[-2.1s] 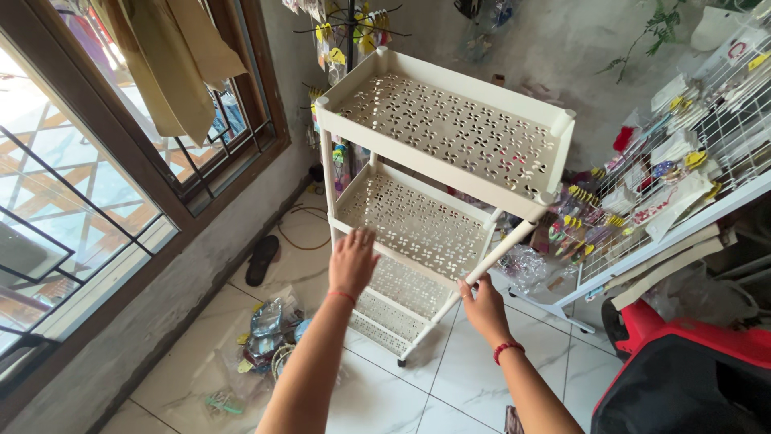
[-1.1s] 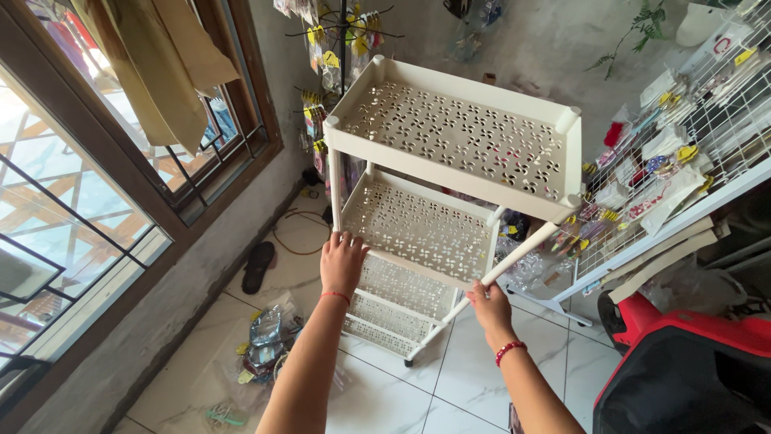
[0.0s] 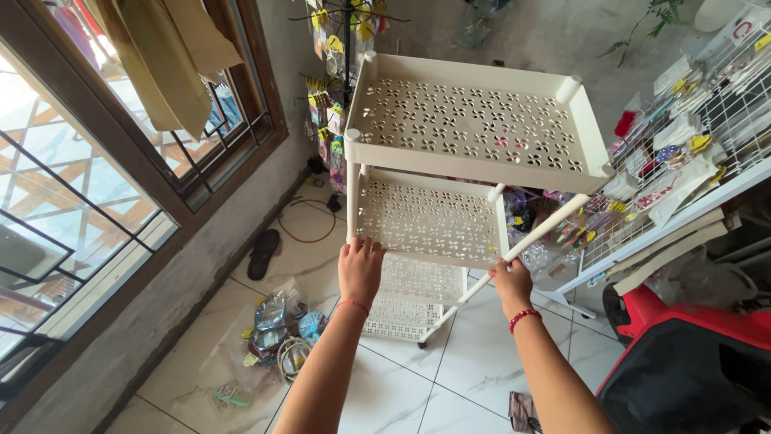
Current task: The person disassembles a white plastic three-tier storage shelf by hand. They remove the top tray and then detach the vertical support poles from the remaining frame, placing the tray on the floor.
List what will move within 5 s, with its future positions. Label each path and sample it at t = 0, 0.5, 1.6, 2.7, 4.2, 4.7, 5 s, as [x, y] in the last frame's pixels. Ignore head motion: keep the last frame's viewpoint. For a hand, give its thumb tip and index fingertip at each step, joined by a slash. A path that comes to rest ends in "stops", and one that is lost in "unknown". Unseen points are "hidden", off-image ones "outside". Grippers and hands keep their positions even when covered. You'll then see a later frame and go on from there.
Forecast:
white plastic wheeled shelf frame: [425, 241] [425, 245] [425, 246] [420, 258] [410, 249] stops
left hand: [382, 251]/[375, 252] [379, 269]/[381, 258] [369, 270]/[369, 264] [383, 188]/[369, 174] [390, 191]/[384, 173] [389, 185]/[387, 178] [389, 185]/[388, 180]
right hand: [499, 260]/[498, 261] [503, 255]/[503, 257] [468, 259]/[483, 252] [392, 223]/[397, 206] [363, 169]/[383, 155] stops

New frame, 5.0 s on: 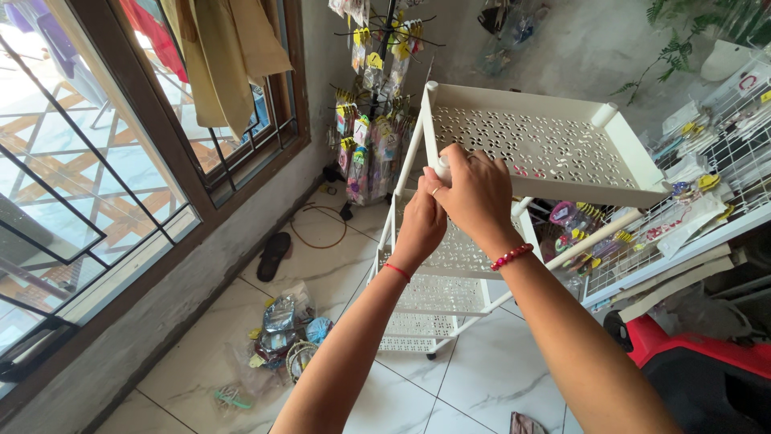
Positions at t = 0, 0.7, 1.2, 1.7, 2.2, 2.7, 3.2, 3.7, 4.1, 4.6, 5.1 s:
left hand: [442, 192]/[440, 187] [446, 193]/[437, 189] [441, 200]/[435, 185] [430, 212]/[423, 192] [408, 232]/[408, 217] [391, 251]/[401, 240] [384, 263]/[396, 254] [395, 273]/[396, 257] [399, 281]/[401, 267] [415, 294]/[413, 278] [429, 304]/[422, 288]
right hand: [426, 173]/[446, 164] [426, 176]/[446, 161] [426, 175]/[445, 155] [435, 183]/[452, 150] [425, 214]/[434, 192] [422, 265]/[425, 249] [417, 282]/[422, 266] [417, 288]/[422, 269] [410, 290]/[418, 276] [437, 289]/[435, 286] [443, 303]/[442, 288]

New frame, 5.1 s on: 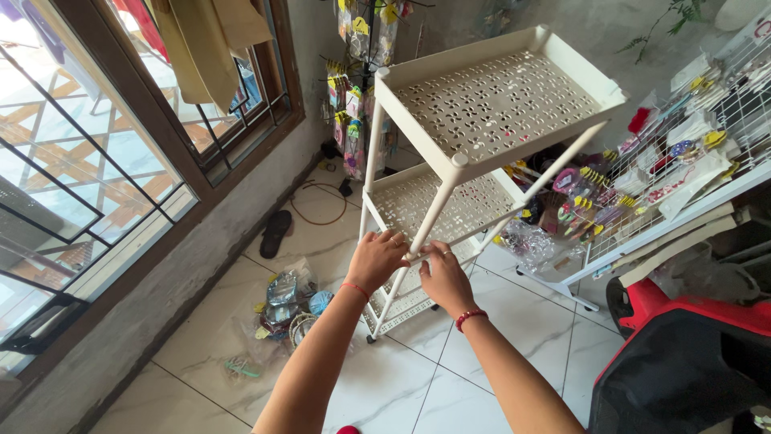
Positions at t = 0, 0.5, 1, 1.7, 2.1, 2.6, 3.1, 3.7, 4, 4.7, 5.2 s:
white perforated plastic tray: [496, 101] [489, 96] [477, 92] [465, 88] [456, 92] [463, 90] [471, 90] [475, 92] [478, 95] stops
white plastic wheeled shelf frame: [437, 225] [435, 223] [426, 222] [424, 221] [422, 225] [428, 225] [433, 226] [432, 232] [432, 235] [428, 241] [423, 244]
left hand: [409, 266]/[403, 251] [414, 266]/[407, 254] [430, 266]/[421, 258] [447, 263]/[437, 260] [456, 262]/[446, 259] [464, 257]/[458, 257] [456, 257]/[454, 260] [418, 253]/[420, 250] [413, 241]/[408, 245] [430, 183]/[418, 165] [423, 174]/[421, 159]
right hand: [424, 265]/[423, 251] [416, 257]/[423, 251] [432, 258]/[438, 250] [449, 256]/[453, 250] [457, 256]/[459, 248] [468, 253]/[470, 242] [473, 251]/[477, 241] [476, 250]/[481, 241] [477, 252]/[491, 253] [439, 204]/[449, 197] [420, 154]/[442, 136]

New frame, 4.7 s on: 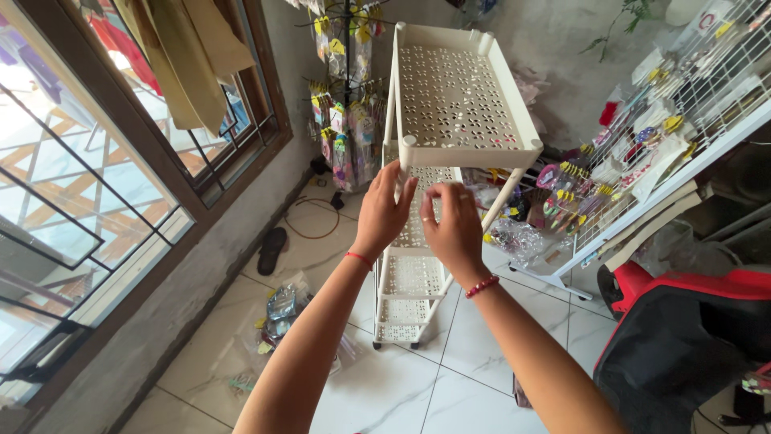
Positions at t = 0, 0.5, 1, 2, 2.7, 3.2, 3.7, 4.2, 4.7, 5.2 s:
left hand: [415, 181]/[403, 166] [408, 175]/[405, 161] [415, 176]/[406, 161] [416, 175]/[412, 160] [418, 176]/[414, 167] [419, 176]/[417, 169] [414, 178]/[409, 168] [420, 178]/[408, 155] [422, 180]/[414, 156] [420, 178]/[418, 159]
right hand: [425, 199]/[433, 191] [403, 154]/[420, 136] [395, 155]/[420, 152] [399, 156]/[416, 153] [400, 157]/[416, 153] [403, 159]/[417, 152] [394, 157]/[418, 152] [401, 157]/[419, 150] stops

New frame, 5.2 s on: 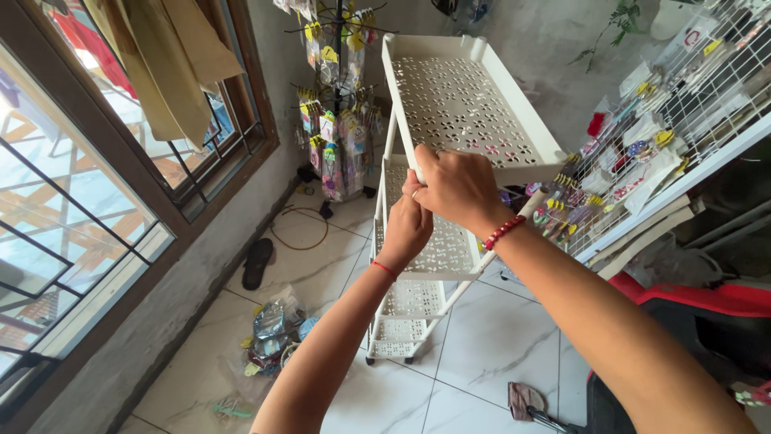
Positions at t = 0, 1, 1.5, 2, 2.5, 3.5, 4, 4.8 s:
white perforated plastic tray: [461, 108] [468, 110] [460, 110] [455, 111] [446, 111] [483, 99] [547, 126] [643, 188]
white plastic wheeled shelf frame: [429, 258] [425, 252] [419, 245] stops
left hand: [426, 198]/[424, 178] [417, 190]/[416, 179] [389, 155]/[400, 175] [386, 123]/[396, 142] [384, 130]/[394, 129] [410, 134]/[406, 120] [471, 172]/[458, 150] [561, 229]/[552, 204]
right hand: [413, 181]/[428, 169] [403, 172]/[427, 165] [447, 147]/[460, 158] [516, 133]/[534, 119] [520, 141]/[502, 146] [563, 161]/[550, 135] [621, 206]/[610, 171] [709, 286]/[707, 247]

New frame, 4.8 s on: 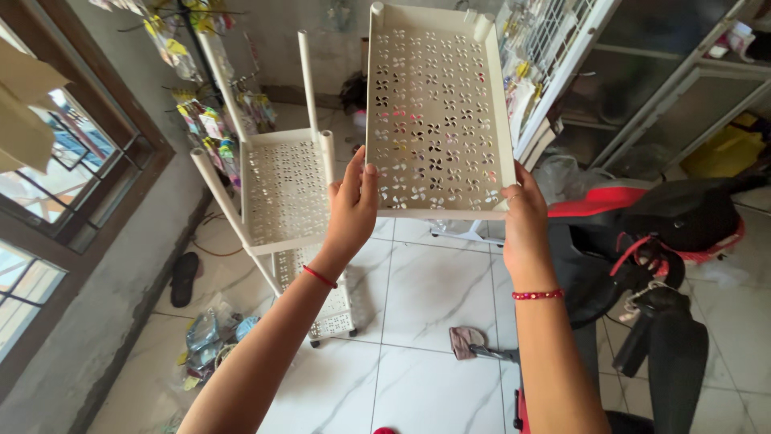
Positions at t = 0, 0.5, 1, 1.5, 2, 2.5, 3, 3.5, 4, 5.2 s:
white perforated plastic tray: [435, 117] [456, 158] [455, 199] [443, 232] [433, 245] [429, 264] [422, 282] [422, 285] [413, 285] [406, 308]
left hand: [373, 171]/[368, 150] [397, 207]/[393, 188] [404, 246]/[395, 227] [399, 270]/[392, 254] [394, 280]/[388, 265] [392, 296]/[387, 280] [388, 313]/[384, 298] [391, 315]/[387, 302] [385, 313]/[381, 303] [380, 331]/[379, 322]
right hand: [508, 192]/[506, 159] [515, 232]/[518, 203] [503, 267]/[507, 243] [483, 290]/[488, 270] [469, 295]/[473, 280] [459, 310]/[463, 300] [451, 321]/[452, 314] [449, 321]/[451, 315] [440, 320]/[442, 313] [429, 338]/[432, 331]

